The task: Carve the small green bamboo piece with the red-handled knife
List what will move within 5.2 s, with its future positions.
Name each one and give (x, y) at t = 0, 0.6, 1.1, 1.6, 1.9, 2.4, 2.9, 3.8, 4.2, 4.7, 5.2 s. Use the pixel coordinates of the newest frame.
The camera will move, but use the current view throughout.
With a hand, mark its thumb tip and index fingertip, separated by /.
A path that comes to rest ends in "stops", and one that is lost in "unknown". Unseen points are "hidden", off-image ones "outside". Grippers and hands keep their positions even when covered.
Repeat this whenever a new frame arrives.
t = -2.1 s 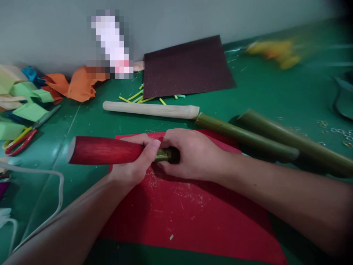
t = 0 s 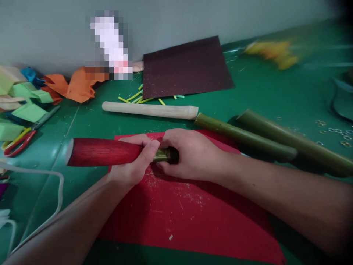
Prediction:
red-handled carving knife: (110, 152) (115, 148) (110, 150) (111, 153) (112, 146) (111, 150) (111, 150) (113, 143) (112, 152) (114, 148) (112, 152)
left hand: (155, 141)/(149, 161) (156, 137)/(151, 154) (154, 141)/(149, 161) (156, 140)/(150, 160) (155, 139)/(151, 157) (156, 140)/(150, 159) (156, 140)/(149, 161) (157, 137)/(153, 153) (157, 140)/(150, 159) (156, 137)/(151, 153) (157, 140)/(150, 160)

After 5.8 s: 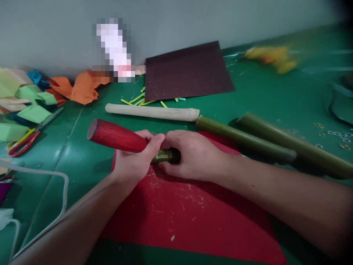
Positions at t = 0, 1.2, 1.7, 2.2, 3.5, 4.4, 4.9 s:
red-handled carving knife: (122, 140) (127, 147) (127, 135) (123, 143) (123, 146) (120, 152) (118, 151)
left hand: (159, 136)/(154, 151) (162, 136)/(158, 150) (162, 141)/(154, 155) (161, 140)/(156, 151) (160, 139)/(158, 151) (162, 143)/(157, 158) (162, 143)/(155, 159)

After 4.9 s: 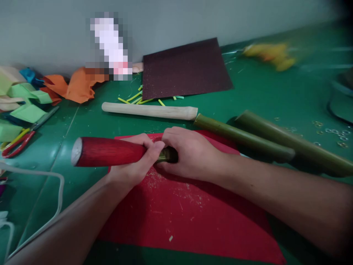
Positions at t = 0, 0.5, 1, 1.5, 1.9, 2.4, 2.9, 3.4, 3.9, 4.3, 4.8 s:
red-handled carving knife: (114, 152) (110, 155) (113, 143) (112, 150) (113, 147) (111, 158) (110, 144) (115, 145) (115, 150) (108, 148) (115, 149)
left hand: (159, 143)/(152, 159) (153, 142)/(150, 160) (152, 134)/(151, 148) (152, 142)/(149, 160) (154, 138)/(151, 154) (154, 142)/(150, 160) (151, 138)/(147, 158) (153, 133)/(149, 150) (156, 142)/(151, 160) (152, 136)/(148, 155) (154, 135)/(151, 150)

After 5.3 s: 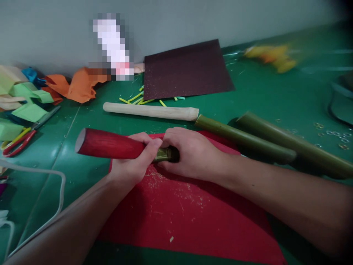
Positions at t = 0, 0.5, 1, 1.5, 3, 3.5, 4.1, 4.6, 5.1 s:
left hand: (157, 139)/(153, 154) (158, 142)/(152, 161) (155, 133)/(150, 152) (160, 142)/(154, 159) (158, 134)/(153, 148) (161, 138)/(152, 159) (157, 132)/(152, 149) (158, 137)/(153, 153) (155, 128)/(149, 145)

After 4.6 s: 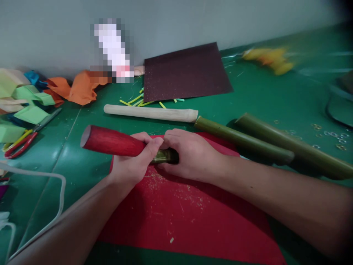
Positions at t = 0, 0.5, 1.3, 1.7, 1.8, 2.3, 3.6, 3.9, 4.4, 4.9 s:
red-handled carving knife: (118, 144) (115, 144) (119, 155) (115, 159) (113, 159) (116, 152) (113, 154) (115, 149) (113, 157) (114, 148)
left hand: (158, 138)/(152, 154) (155, 130)/(149, 146) (159, 137)/(155, 149) (159, 141)/(153, 159) (158, 142)/(151, 160) (159, 143)/(154, 160) (157, 143)/(151, 162) (156, 137)/(152, 153) (158, 140)/(150, 160) (156, 136)/(150, 159)

